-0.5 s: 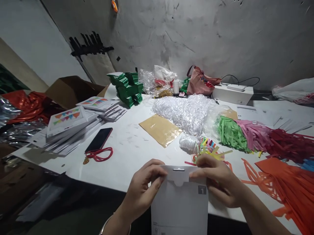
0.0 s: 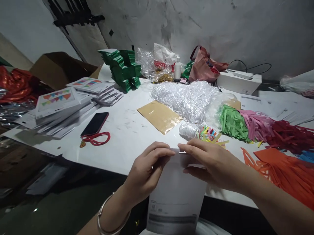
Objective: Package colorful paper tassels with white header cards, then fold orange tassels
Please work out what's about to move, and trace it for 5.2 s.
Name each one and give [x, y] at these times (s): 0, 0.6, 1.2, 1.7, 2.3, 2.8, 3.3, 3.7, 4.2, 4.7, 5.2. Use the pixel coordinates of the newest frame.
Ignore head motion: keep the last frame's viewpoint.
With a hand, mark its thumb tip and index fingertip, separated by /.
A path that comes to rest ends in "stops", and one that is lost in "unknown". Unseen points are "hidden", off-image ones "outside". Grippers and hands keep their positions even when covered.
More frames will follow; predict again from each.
white cardboard package with hang tab: [177, 195] [175, 193] [173, 194] [173, 194] [173, 193] [174, 192] [169, 188] [163, 190] [163, 193] stops
left hand: [163, 158]/[176, 157] [172, 156]/[178, 150] [174, 155]/[179, 148] [174, 155]/[180, 149] [174, 153]/[179, 148] [175, 154]/[180, 148] [175, 149]/[182, 144] [177, 151]/[184, 148] [179, 149]/[185, 149] [181, 150]/[188, 147] [184, 151]/[191, 148]
right hand: [186, 164]/[178, 150] [190, 156]/[180, 147] [189, 154]/[181, 147] [189, 155]/[183, 149] [192, 152]/[185, 148] [191, 152]/[186, 148] [192, 151]/[190, 149] [191, 156]/[189, 152] [192, 158]/[181, 149] [196, 158]/[186, 150] [195, 158]/[190, 153]

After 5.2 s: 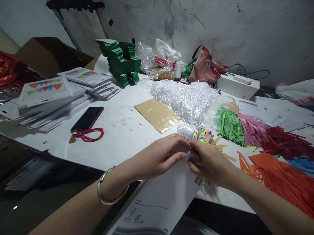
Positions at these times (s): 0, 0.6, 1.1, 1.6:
left hand: [184, 154]/[191, 151] [185, 158]/[193, 155] [186, 162]/[195, 160] [185, 160]/[192, 159]
right hand: [193, 161]/[189, 155] [194, 165]/[192, 160] [192, 169]/[192, 164] [194, 171]/[199, 169]

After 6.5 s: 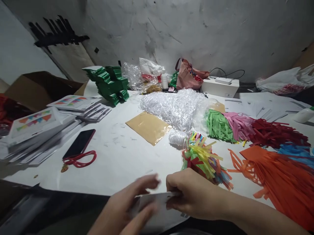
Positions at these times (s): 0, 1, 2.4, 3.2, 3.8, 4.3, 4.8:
white cardboard package with hang tab: [163, 215] [145, 193] [129, 160] [127, 156] [131, 158] [132, 160] [131, 165]
tan glossy sticker sheet: [147, 127] [147, 127] [146, 134] [140, 131] [142, 132] [144, 134] [133, 127]
right hand: [171, 210]/[177, 199] [169, 167]/[183, 175] [158, 131]/[159, 128] [146, 138]/[145, 140] [146, 137]/[148, 143] [145, 137]/[146, 141] [155, 127]/[157, 131]

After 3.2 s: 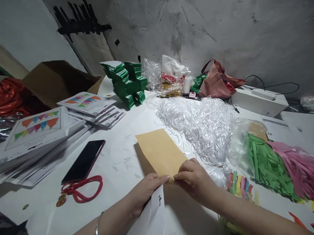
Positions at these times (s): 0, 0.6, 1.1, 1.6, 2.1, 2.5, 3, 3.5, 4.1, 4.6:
white cardboard package with hang tab: [151, 217] [156, 219] [156, 219] [153, 222] outside outside outside outside outside outside
tan glossy sticker sheet: [161, 153] [162, 152] [163, 154] [151, 142] stops
left hand: [172, 175]/[163, 191] [174, 176]/[161, 188] [172, 171]/[163, 184] [165, 173]/[160, 181] [162, 199]/[152, 195] outside outside outside outside outside
right hand: [175, 179]/[174, 181] [177, 180]/[178, 187] [179, 184]/[178, 189] [219, 203]/[212, 197] outside outside outside outside outside outside

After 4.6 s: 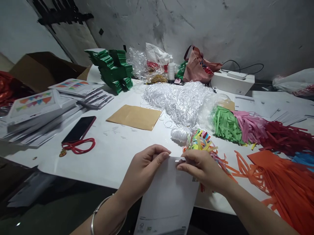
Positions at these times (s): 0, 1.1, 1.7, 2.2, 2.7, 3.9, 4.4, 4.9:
white cardboard package with hang tab: [168, 201] [165, 197] [164, 197] [165, 196] [166, 196] [165, 196] stops
left hand: [169, 151]/[169, 156] [170, 161]/[163, 160] [170, 162]/[165, 162] [171, 161]/[165, 160] [171, 161]/[166, 160] [169, 160]/[163, 159] [170, 161]/[176, 159] [172, 161]/[177, 159]
right hand: [176, 167]/[189, 172] [187, 170]/[180, 163] [181, 170]/[178, 169] [184, 171]/[183, 173] [183, 169]/[178, 168] [188, 180]/[180, 174] [182, 172]/[177, 172] [182, 171]/[178, 172]

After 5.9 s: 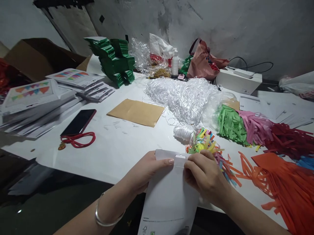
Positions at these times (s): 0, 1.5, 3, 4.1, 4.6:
right hand: [189, 165]/[185, 171] [189, 170]/[185, 172] [189, 169]/[185, 171] [190, 171]/[189, 178] [199, 175]/[191, 172]

